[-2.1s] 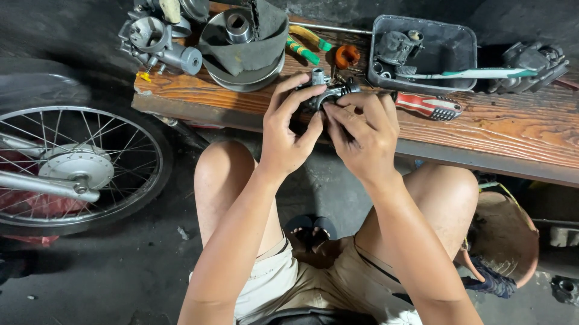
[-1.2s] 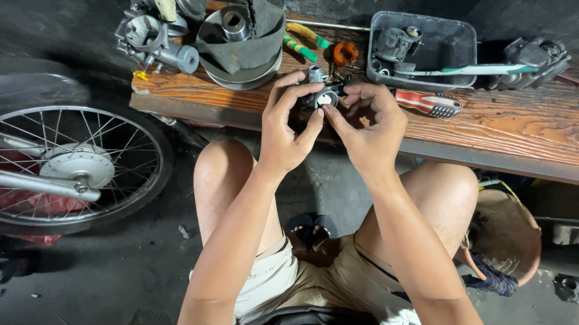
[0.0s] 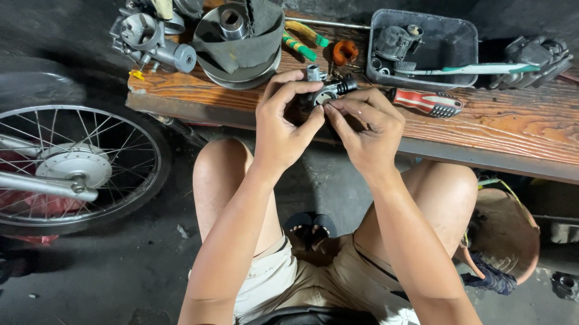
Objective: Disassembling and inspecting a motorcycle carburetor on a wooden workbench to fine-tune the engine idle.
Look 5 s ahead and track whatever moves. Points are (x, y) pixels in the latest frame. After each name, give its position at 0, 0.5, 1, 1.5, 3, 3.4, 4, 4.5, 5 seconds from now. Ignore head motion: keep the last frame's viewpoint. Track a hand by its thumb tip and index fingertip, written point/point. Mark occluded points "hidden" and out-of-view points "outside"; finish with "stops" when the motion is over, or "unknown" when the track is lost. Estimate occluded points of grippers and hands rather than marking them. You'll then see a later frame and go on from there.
small carburetor body with black ribbed end: (323, 90) (322, 89) (322, 89) (323, 89) (328, 111) (332, 140) (321, 103) stops
left hand: (320, 109)/(322, 86) (321, 109)/(322, 86) (319, 112)/(318, 89) (321, 111)/(318, 91) (325, 132)/(326, 114) (330, 158)/(332, 142) (318, 121)/(319, 105) stops
right hand: (328, 104)/(333, 104) (330, 103)/(334, 103) (331, 112)/(334, 103) (331, 111)/(333, 101) (351, 124)/(363, 117) (357, 144)/(365, 150) (369, 112)/(364, 102) (375, 108)/(380, 105) (363, 112)/(362, 105)

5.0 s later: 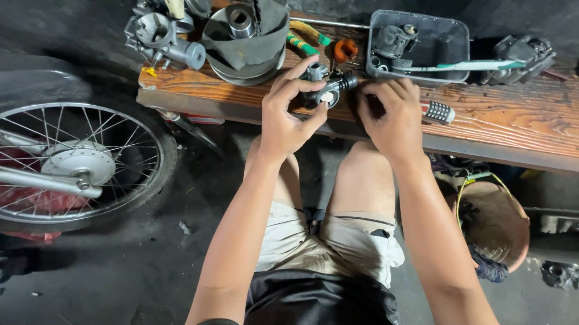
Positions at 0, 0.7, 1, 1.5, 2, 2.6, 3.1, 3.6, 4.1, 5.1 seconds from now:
screwdriver with American flag handle: (427, 110) (427, 110) (427, 110) (427, 110) (427, 110) (427, 110) (427, 110) (427, 110) (427, 110) (419, 96)
right hand: (363, 101)/(363, 93) (350, 99)/(355, 94) (350, 97)/(354, 94) (349, 99)/(355, 91) (349, 99)/(351, 92) (350, 98)/(352, 93) (350, 100)/(353, 90) (350, 102)/(351, 70) (350, 105)/(353, 93) (407, 102)/(412, 93)

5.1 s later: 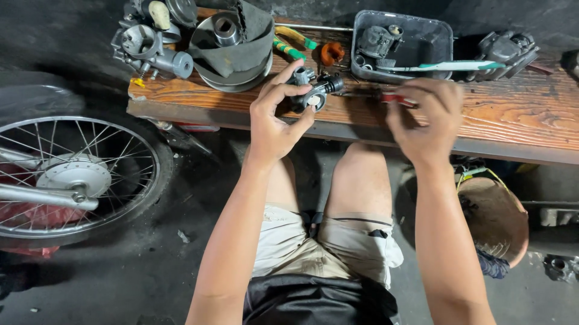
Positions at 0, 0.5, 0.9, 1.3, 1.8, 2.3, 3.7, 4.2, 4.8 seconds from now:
screwdriver with American flag handle: (396, 98) (397, 104) (411, 110) (388, 128) (373, 121) (371, 119) (368, 118) (361, 117) (359, 116)
right hand: (395, 102)/(400, 93) (396, 120)/(415, 90) (415, 128)/(439, 108) (389, 145)/(413, 124) (376, 138)/(394, 114) (374, 135)/(390, 111) (371, 131)/(384, 108) (358, 131)/(373, 111) (366, 140)/(373, 107)

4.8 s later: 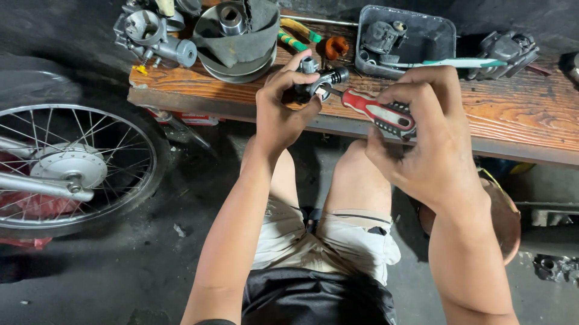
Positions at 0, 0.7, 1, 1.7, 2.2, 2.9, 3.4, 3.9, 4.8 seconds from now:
screwdriver with American flag handle: (368, 106) (365, 108) (363, 105) (366, 101) (363, 99) (368, 92) (362, 104) (375, 110) (377, 104)
right hand: (374, 131)/(384, 96) (372, 128)/(403, 94) (379, 128)/(402, 83) (380, 101)/(415, 84) (378, 96)/(412, 93) (393, 104)/(411, 70) (371, 119)/(384, 100) (402, 124)/(422, 106) (404, 128)/(424, 89)

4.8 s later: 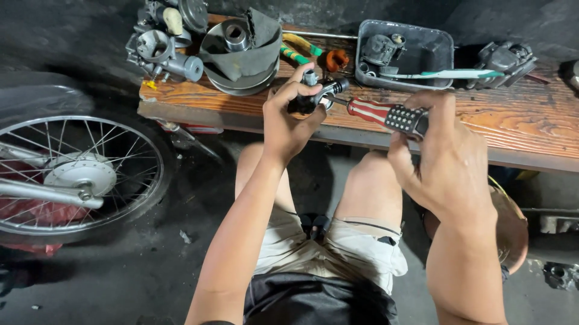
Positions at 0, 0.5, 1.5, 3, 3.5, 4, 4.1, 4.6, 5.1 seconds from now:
small carburetor body with black ribbed end: (316, 92) (315, 92) (317, 93) (318, 94) (321, 93) (335, 98) (333, 100) (339, 105) (339, 105)
screwdriver with American flag handle: (375, 113) (370, 113) (364, 109) (408, 109) (402, 107) (413, 112) stops
left hand: (322, 112)/(320, 95) (321, 112)/(316, 97) (324, 110)/(318, 97) (331, 116)/(315, 86) (329, 115)/(319, 83) (340, 111)/(340, 82) (337, 113)/(338, 85) (350, 121)/(345, 92) (340, 109)/(349, 91)
right hand: (401, 136)/(420, 98) (391, 124)/(409, 96) (379, 104)/(409, 90) (440, 121)/(447, 102) (414, 119)/(423, 102) (353, 105)/(356, 96) (352, 105)/(354, 102) (340, 118)/(351, 96) (341, 117)/(353, 95)

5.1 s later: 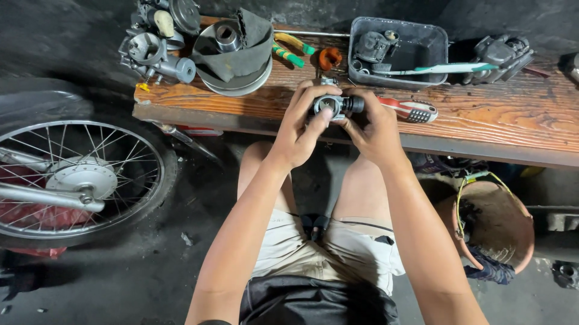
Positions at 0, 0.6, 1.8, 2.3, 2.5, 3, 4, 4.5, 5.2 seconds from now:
small carburetor body with black ribbed end: (332, 105) (321, 109) (319, 110) (319, 110) (325, 114) (311, 99) stops
screwdriver with American flag handle: (399, 108) (399, 108) (399, 108) (399, 108) (399, 108) (393, 109) (370, 128) (362, 130) (347, 125)
left hand: (332, 109)/(341, 91) (311, 102)/(331, 92) (307, 101)/(328, 97) (307, 101)/(326, 93) (335, 128)/(336, 102) (327, 120)/(317, 90) (332, 117)/(322, 91) stops
right hand: (335, 117)/(347, 94) (343, 118)/(345, 110) (335, 123)/(340, 111) (328, 130)/(349, 104) (336, 126)/(350, 119) (423, 117)/(440, 107) (387, 136)/(408, 122) (375, 140)/(403, 123) (352, 139)/(385, 104)

